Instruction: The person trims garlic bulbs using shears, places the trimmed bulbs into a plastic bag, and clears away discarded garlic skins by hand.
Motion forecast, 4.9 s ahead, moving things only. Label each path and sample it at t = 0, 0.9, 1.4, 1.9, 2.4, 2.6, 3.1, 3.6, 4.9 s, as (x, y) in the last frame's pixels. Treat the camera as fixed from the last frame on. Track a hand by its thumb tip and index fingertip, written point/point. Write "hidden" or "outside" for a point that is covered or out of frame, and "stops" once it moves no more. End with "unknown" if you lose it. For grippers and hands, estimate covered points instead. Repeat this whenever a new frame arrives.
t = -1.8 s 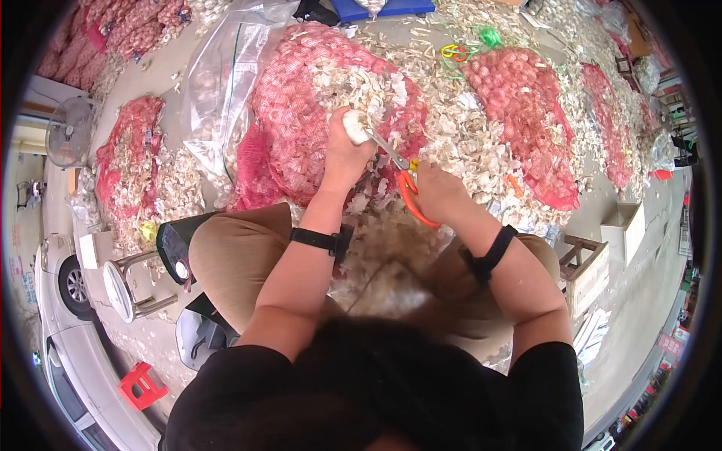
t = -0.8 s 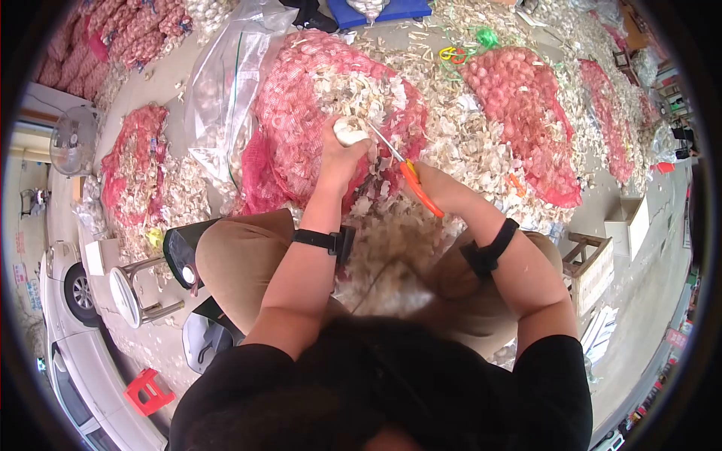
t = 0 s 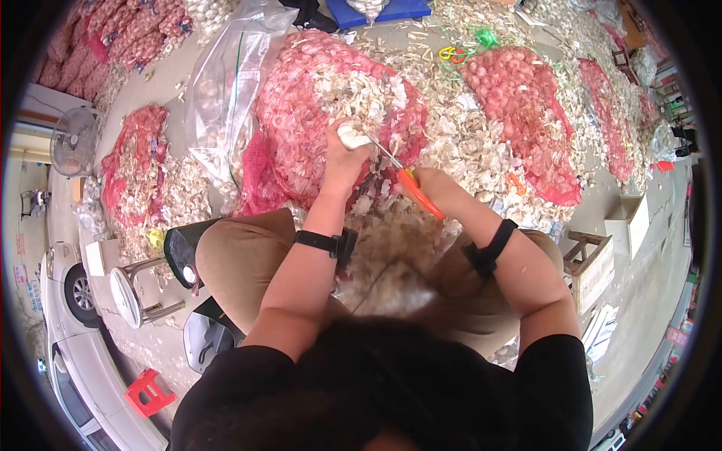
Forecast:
orange and yellow shears: (403, 171) (408, 165) (398, 170) (417, 152) (418, 153) (418, 154) (408, 161) (422, 97) outside
white garlic bulb: (354, 134) (354, 134) (345, 125) (344, 138) (349, 129) (350, 130) (348, 124) (391, 126) (211, 31)
clear plastic bag: (232, 88) (232, 88) (232, 88) (232, 88) (232, 88) (232, 88) (232, 88) (232, 88) (191, 77)
left hand: (372, 147)/(346, 122) (372, 147)/(349, 119) (361, 139)/(341, 112) (355, 139)/(343, 122) (366, 145)/(345, 111) (367, 145)/(346, 110) (363, 136)/(343, 109) (376, 111)/(381, 110) (132, 121)/(119, 81)
right hand: (397, 185)/(413, 186) (413, 184)/(429, 172) (387, 191)/(406, 202) (419, 164)/(432, 152) (423, 167)/(436, 144) (422, 172)/(437, 148) (396, 174)/(406, 183) (394, 122)/(389, 109) (194, 33)/(227, 19)

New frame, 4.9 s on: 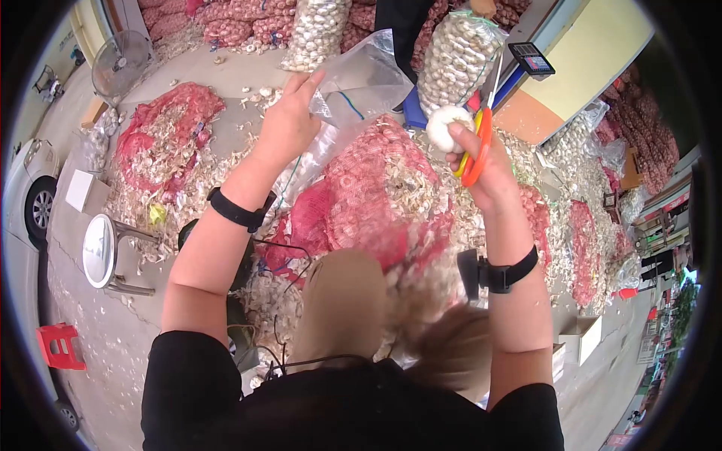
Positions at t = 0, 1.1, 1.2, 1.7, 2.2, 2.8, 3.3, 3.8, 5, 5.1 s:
orange and yellow shears: (486, 112) (427, 119) (431, 89) (486, 140) (509, 199) (530, 225) (534, 229) (528, 221) (484, 235) (481, 234)
clear plastic bag: (344, 113) (318, 136) (308, 137) (314, 143) (382, 178) stops
left hand: (306, 114)/(323, 73) (248, 165)/(243, 147) (231, 143)/(232, 125) (238, 129)/(226, 92) (452, 214)/(453, 203) (375, 257)/(365, 248) (403, 229)/(401, 227) (407, 267)/(411, 264) (429, 209)/(431, 196) (429, 200)/(431, 185)
right hand: (453, 128)/(452, 124) (394, 136)/(399, 134) (396, 104)/(401, 103) (462, 149)/(461, 154) (502, 211)/(499, 208) (521, 239)/(520, 234) (525, 244)/(521, 237) (518, 234)/(515, 231) (485, 252)/(490, 244) (483, 252)/(489, 244)

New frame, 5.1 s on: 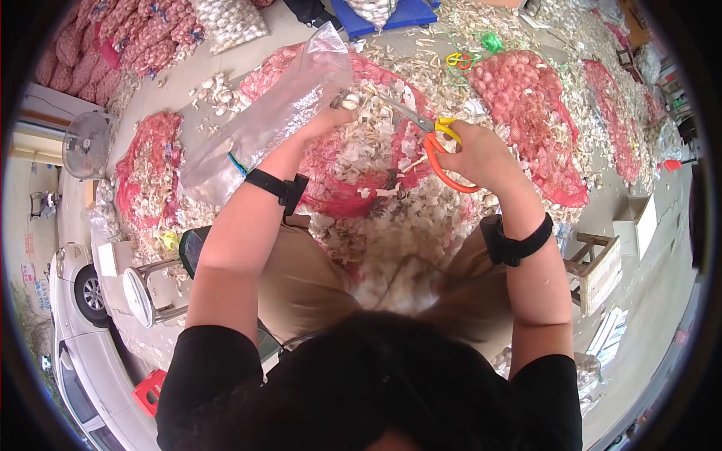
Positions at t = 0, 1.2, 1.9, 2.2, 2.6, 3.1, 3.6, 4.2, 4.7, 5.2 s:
orange and yellow shears: (431, 129) (430, 146) (432, 151) (430, 153) (441, 124) (441, 124) (433, 128) (454, 115) (457, 116) (448, 119)
brownish garlic bulb: (349, 101) (379, 114) (396, 125) (395, 129) (419, 145) (419, 147) (420, 147) (427, 132) (429, 133) (427, 140)
left hand: (355, 112)/(354, 93) (399, 131)/(398, 110) (407, 143)/(400, 121) (409, 145)/(401, 124) (427, 162)/(433, 135) (421, 137)/(424, 133) (429, 144)/(428, 140) (426, 150)/(428, 128) (422, 144)/(424, 120) (424, 131)/(427, 121)
right hand: (439, 153)/(453, 139) (429, 173)/(444, 149) (428, 169)/(448, 161) (424, 164)/(440, 172) (424, 150)/(427, 141) (427, 148)/(429, 139) (425, 156)/(428, 143) (439, 140)/(439, 128) (436, 141)/(438, 126) (431, 144)/(435, 129)

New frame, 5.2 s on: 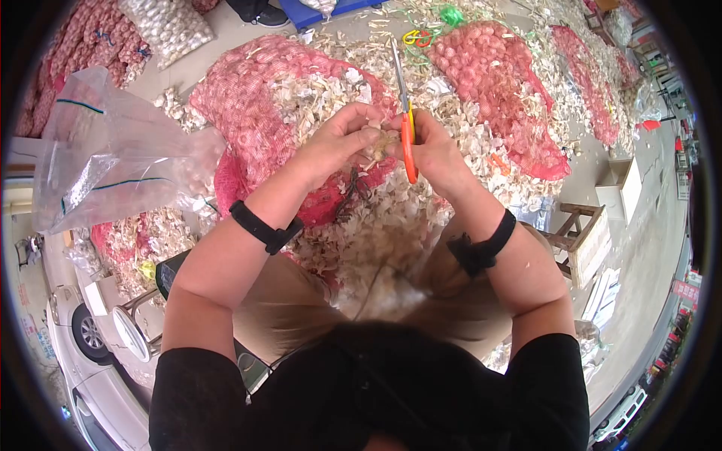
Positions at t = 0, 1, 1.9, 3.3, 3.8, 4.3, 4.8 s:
orange and yellow shears: (406, 114) (404, 113) (403, 115) (351, 171) (379, 153) (421, 132) (420, 135)
clear plastic bag: (122, 156) (122, 156) (169, 221) (131, 205) (127, 264) (128, 275) (131, 237)
brownish garlic bulb: (384, 142) (306, 162) hidden hidden hidden hidden hidden
left hand: (378, 133)/(381, 119) (315, 187)/(304, 126) (135, 216)/(131, 204) (38, 208)/(45, 207) (134, 273)/(115, 274) (116, 246)/(119, 257) (136, 228)/(141, 226)
right hand: (388, 147)/(392, 126) (386, 141)/(392, 127) (384, 145)/(388, 129) (336, 197)/(342, 187) (358, 186)/(361, 169) (394, 175)/(394, 154) (395, 175)/(392, 156)

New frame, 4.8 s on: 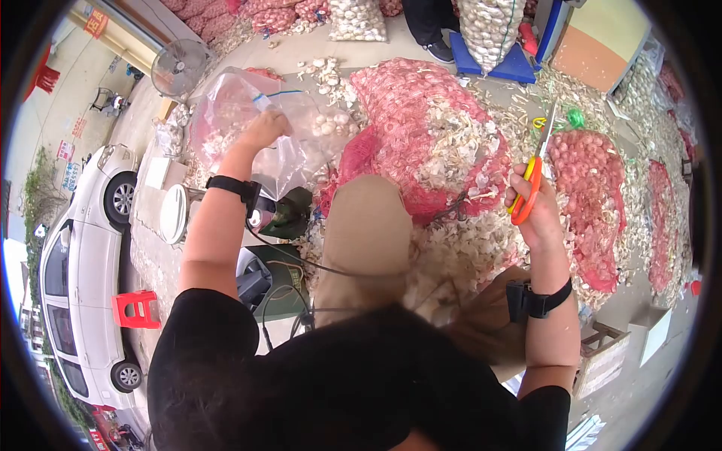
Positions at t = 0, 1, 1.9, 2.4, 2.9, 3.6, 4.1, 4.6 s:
orange and yellow shears: (536, 160) (542, 159) (562, 174) (530, 162) (438, 72) (477, 69) (542, 127) (575, 139)
clear plastic bag: (269, 130) (381, 85) (383, 106) (392, 90) (379, 81) (383, 96) (406, 103) (406, 103)
left hand: (287, 123)/(287, 127) (407, 57)/(402, 33) (417, 157)/(412, 146) (409, 108)/(395, 81) (405, 90)/(393, 73) (395, 48)/(393, 45) (444, 183)/(445, 180) (422, 150)/(410, 142)
right hand: (514, 175)/(514, 168) (520, 176)/(521, 171) (541, 189)/(541, 184) (512, 177)/(512, 175) (416, 75)/(422, 83) (465, 73)/(470, 85) (535, 132)/(521, 145) (575, 144)/(555, 143)

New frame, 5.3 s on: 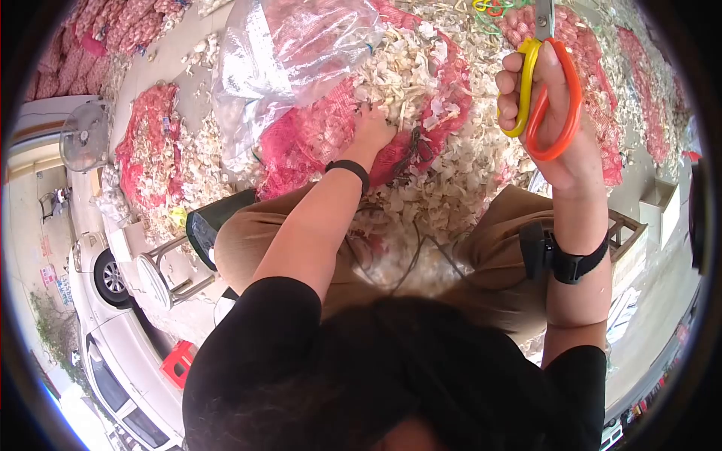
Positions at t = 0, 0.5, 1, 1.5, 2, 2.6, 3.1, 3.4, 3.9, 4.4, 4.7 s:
orange and yellow shears: (544, 41) (562, 45) (573, 56) (561, 64) (473, 78) (502, 82) (514, 101) (516, 127) (524, 130) (517, 139) (515, 142)
cream garlic bulb: hidden hidden hidden (398, 93) (436, 101) (468, 106) (438, 85) (436, 92) (449, 98) (462, 98) (477, 101)
left hand: (394, 124)/(374, 98) (397, 134)/(392, 106) (400, 148)/(394, 127) (416, 103)/(398, 85) (433, 76)/(446, 88) (462, 131)/(465, 95) (449, 92)/(443, 73) (443, 107)/(441, 80) (467, 117)/(458, 87) (480, 120)/(462, 87) (491, 122)/(477, 86)
right hand: (548, 49)/(508, 66) (570, 55)/(523, 64) (574, 59)/(546, 78) (553, 75)/(526, 91) (454, 124)/(472, 102) (482, 98)/(479, 103) (495, 138)/(514, 104) (513, 166)/(527, 121) (521, 171)/(536, 128) (507, 172)/(528, 144) (506, 163)/(521, 165)

